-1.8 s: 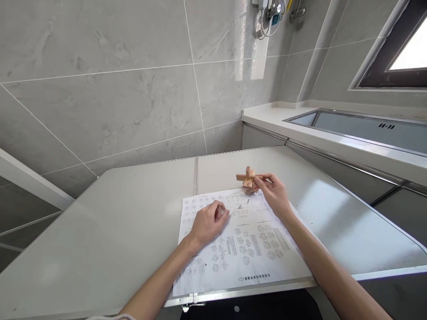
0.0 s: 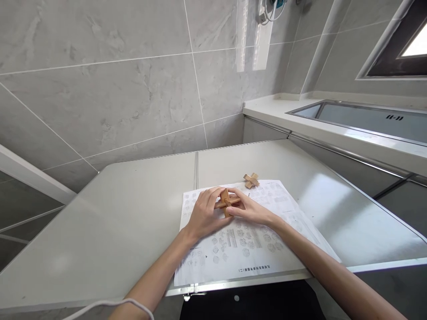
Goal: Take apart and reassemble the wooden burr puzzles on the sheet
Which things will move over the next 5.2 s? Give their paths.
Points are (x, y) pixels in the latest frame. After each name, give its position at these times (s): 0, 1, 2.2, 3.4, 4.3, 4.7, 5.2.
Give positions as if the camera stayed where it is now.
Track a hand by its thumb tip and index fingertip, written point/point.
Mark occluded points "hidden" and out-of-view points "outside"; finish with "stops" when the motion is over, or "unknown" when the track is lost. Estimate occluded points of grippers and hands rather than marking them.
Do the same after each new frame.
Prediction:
dark wooden burr puzzle: (226, 202) (226, 206) (219, 196) (203, 194) (210, 196) stops
left hand: (230, 212)/(228, 190) (234, 220)/(228, 192) (229, 205)/(220, 187) (199, 179)/(206, 190) (206, 183)/(217, 186) stops
right hand: (226, 210)/(221, 192) (233, 203)/(220, 196) (231, 195)/(226, 199) (231, 195)/(230, 203) (230, 203)/(227, 205) (232, 202)/(232, 205) (227, 203)/(229, 205)

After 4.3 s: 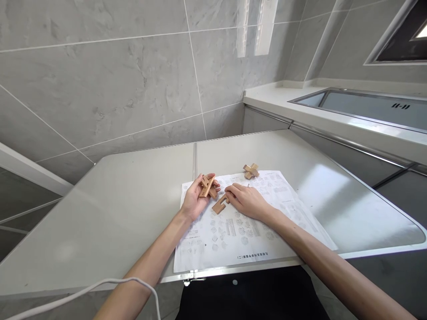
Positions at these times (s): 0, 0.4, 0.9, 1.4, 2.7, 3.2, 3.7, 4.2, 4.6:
dark wooden burr puzzle: (208, 187) (210, 187) (211, 188) (215, 189) (217, 184) (215, 183) (214, 183) (223, 193) (224, 196)
left hand: (204, 173)/(215, 176) (205, 173)/(216, 176) (205, 174)/(217, 177) (208, 174)/(220, 176) (209, 175)/(222, 179) (208, 178)/(213, 175) (209, 179)/(213, 173) (217, 185)/(216, 177) (216, 190)/(219, 179)
right hand: (228, 193)/(226, 195) (230, 192)/(230, 196) (225, 194)/(227, 196) (221, 199)/(228, 199) (229, 183)/(229, 188) (230, 183)/(230, 187) (232, 180)/(232, 186) (235, 181)/(243, 191) (240, 188)/(247, 200)

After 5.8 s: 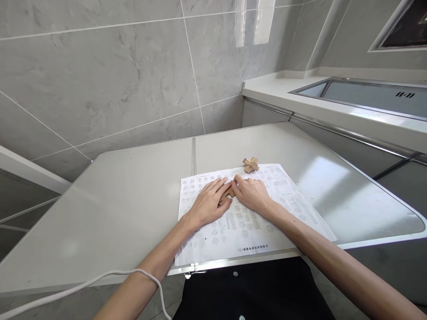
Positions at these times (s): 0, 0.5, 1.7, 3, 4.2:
dark wooden burr puzzle: (226, 191) (220, 184) (202, 178) (192, 182) (192, 182)
light wooden burr puzzle: (250, 164) (250, 164) (250, 164) (249, 164) (234, 168)
left hand: (233, 201)/(235, 184) (221, 190)/(222, 177) (207, 182)/(200, 172) (227, 196)/(232, 183) (228, 191)/(227, 181)
right hand: (234, 183)/(237, 187) (231, 183)/(232, 180) (232, 185)/(232, 182) (247, 173)/(250, 162) (238, 171)/(240, 167)

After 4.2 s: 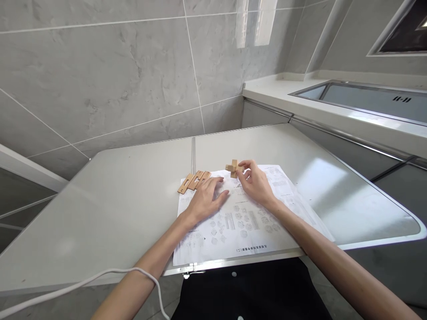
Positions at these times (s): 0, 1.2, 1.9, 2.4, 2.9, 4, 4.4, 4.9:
light wooden burr puzzle: (234, 168) (223, 181) (223, 183) (222, 180) (223, 182) (226, 182) (226, 188) (227, 193)
left hand: (227, 191)/(226, 181) (230, 193)/(224, 176) (232, 195)/(226, 178) (228, 188)/(222, 175) (230, 190)/(226, 178) (226, 190)/(218, 176) (224, 192)/(220, 182) (231, 198)/(228, 182)
right hand: (238, 171)/(239, 168) (227, 190)/(221, 188) (226, 191)/(223, 184) (227, 192)/(220, 179) (226, 185)/(222, 187) (229, 175)/(234, 184) (227, 184)/(236, 192) (224, 192)/(233, 198)

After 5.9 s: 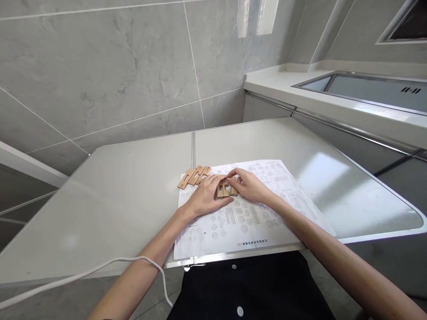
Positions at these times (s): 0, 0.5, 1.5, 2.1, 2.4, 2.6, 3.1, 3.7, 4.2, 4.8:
light wooden burr puzzle: (226, 189) (221, 189) (202, 183) stops
left hand: (233, 200)/(232, 180) (228, 195)/(230, 185) (227, 202)/(231, 212) (222, 210)/(225, 219) (219, 209)/(222, 216) (219, 210)/(223, 216) (219, 209)/(223, 216) (203, 182)/(209, 191) (180, 170)/(188, 176) (177, 169)/(182, 172)

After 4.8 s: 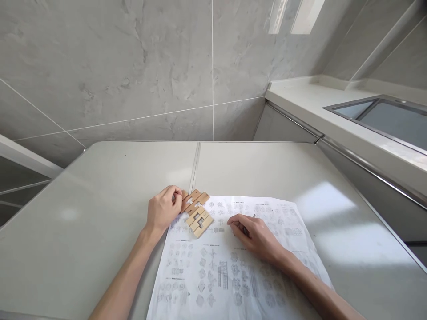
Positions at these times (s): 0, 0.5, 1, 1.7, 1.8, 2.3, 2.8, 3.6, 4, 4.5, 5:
dark wooden burr puzzle: (193, 200) (193, 200) (193, 200) (191, 198) (192, 197) (196, 194) (197, 192) (240, 195) (259, 198) (257, 202) (253, 207)
left hand: (175, 195)/(179, 199) (167, 193)/(174, 198) (166, 199)/(174, 204) (187, 198)/(183, 197) (190, 199)/(182, 197) (194, 199)/(188, 193) (194, 199)/(189, 189) (233, 203)/(228, 193) (257, 203)/(255, 197) (245, 206)/(243, 194) (230, 197)/(229, 197)
right hand: (233, 225)/(230, 229) (233, 224)/(228, 228) (232, 224)/(227, 228) (233, 224)/(228, 228) (234, 224)/(228, 228) (234, 224)/(229, 228) (235, 223)/(229, 228) (255, 204)/(237, 196) (262, 189)/(250, 192) (263, 187)/(252, 191) (257, 191)/(246, 196)

